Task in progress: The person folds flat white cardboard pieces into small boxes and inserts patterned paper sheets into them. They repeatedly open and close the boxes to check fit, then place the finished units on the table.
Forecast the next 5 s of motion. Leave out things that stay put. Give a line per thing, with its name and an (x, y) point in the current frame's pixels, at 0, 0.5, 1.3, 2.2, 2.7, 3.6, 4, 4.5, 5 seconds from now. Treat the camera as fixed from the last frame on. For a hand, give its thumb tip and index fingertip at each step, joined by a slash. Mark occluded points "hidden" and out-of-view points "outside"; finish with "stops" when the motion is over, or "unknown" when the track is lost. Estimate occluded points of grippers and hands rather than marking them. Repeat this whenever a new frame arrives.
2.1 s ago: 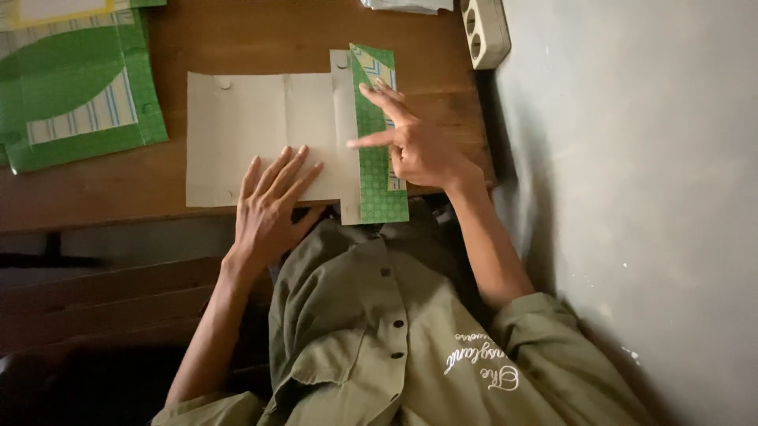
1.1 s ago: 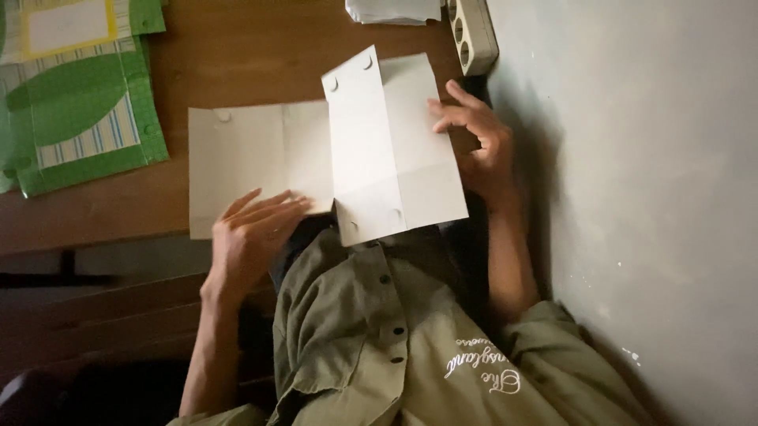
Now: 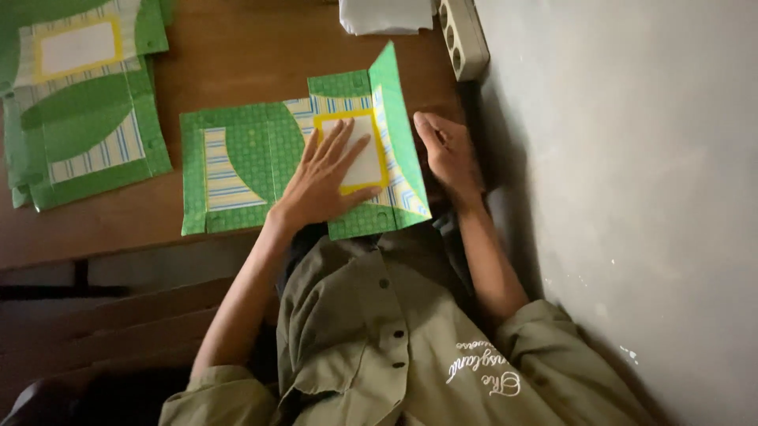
left hand: (381, 197)/(370, 138) (366, 174)/(353, 130) (364, 172)/(353, 128) (367, 176)/(353, 133) (365, 171)/(353, 128) (366, 176)/(353, 133) (369, 175)/(355, 133) (366, 172)/(354, 128) (294, 140)/(300, 131)
right hand: (416, 124)/(408, 127) (369, 178)/(365, 143) (368, 102)/(377, 80) (371, 182)/(382, 117) (366, 107)/(382, 78) (374, 190)/(379, 123) (371, 131)/(378, 103) (367, 113)/(386, 86) (363, 183)/(331, 152)

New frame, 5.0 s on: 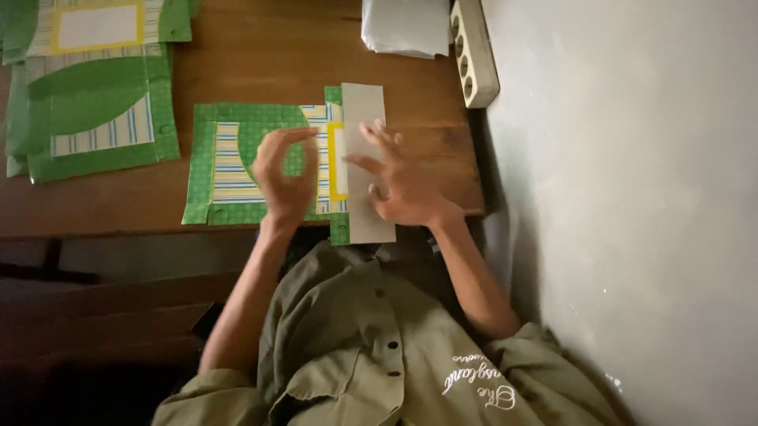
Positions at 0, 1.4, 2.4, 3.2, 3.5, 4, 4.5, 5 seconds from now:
green patterned cardboard box blank with white inside: (303, 163) (300, 144) (340, 108) stops
left hand: (311, 142)/(319, 134) (343, 179)/(338, 153) (380, 157)/(353, 115) (373, 201)/(365, 153) stops
right hand: (372, 191)/(345, 157) (397, 199)/(400, 179) (401, 188)/(411, 205) (384, 197)/(382, 175) (382, 177)/(401, 143) (376, 182)/(396, 144) (381, 205)/(393, 154) (381, 174)/(392, 154)

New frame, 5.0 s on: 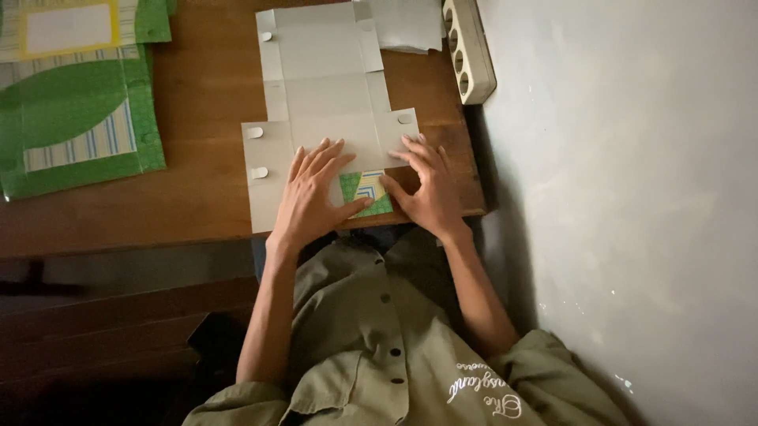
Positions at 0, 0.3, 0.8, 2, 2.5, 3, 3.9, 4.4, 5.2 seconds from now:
left hand: (370, 207)/(354, 158) (329, 175)/(318, 159) (291, 239)/(257, 191) (297, 240)/(252, 188) (271, 219)/(249, 183) (325, 213)/(318, 182) (317, 246)/(300, 171) (306, 206)/(292, 163) (308, 207)/(296, 164)
right hand: (376, 178)/(386, 157) (380, 197)/(355, 158) (374, 201)/(340, 166) (374, 196)/(341, 169) (358, 196)/(340, 175) (350, 197)/(332, 171) (336, 207)/(332, 173) stops

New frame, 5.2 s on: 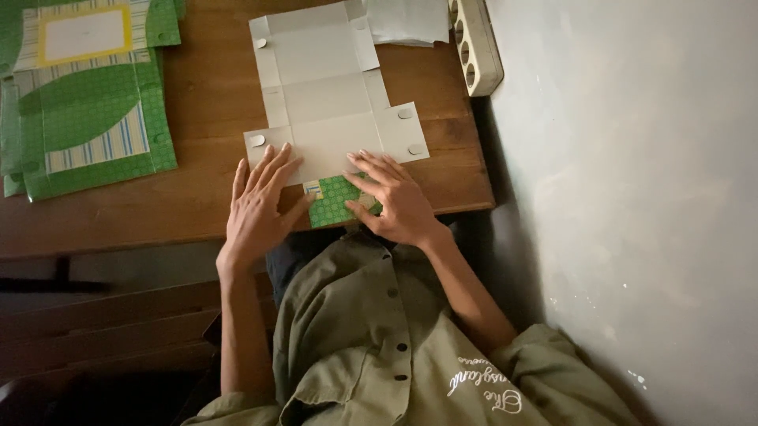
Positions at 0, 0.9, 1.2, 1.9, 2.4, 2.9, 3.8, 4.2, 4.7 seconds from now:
left hand: (316, 202)/(303, 160) (313, 247)/(301, 177) (285, 232)/(286, 205) (315, 195)/(308, 151) (387, 205)/(346, 152) (390, 211)/(369, 174) stops
right hand: (347, 204)/(340, 173) (395, 188)/(359, 159) (433, 194)/(423, 181) (409, 161)/(426, 142) (399, 175)/(392, 167) (395, 175)/(398, 146) (383, 143)/(414, 113) (390, 161)/(409, 118) (392, 189)/(406, 127)

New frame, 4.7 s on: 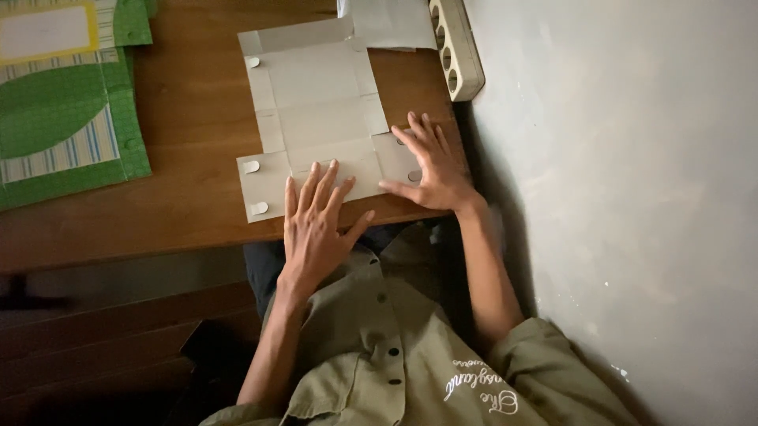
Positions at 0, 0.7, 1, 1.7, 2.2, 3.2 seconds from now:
left hand: (376, 214)/(354, 179) (377, 213)/(354, 179) (377, 212)/(355, 180) (321, 199)/(319, 166) (308, 189)/(281, 150) (302, 210)/(282, 167)
right hand: (378, 194)/(391, 131) (372, 149)/(395, 122) (379, 177)/(396, 124) (325, 184)/(331, 145) stops

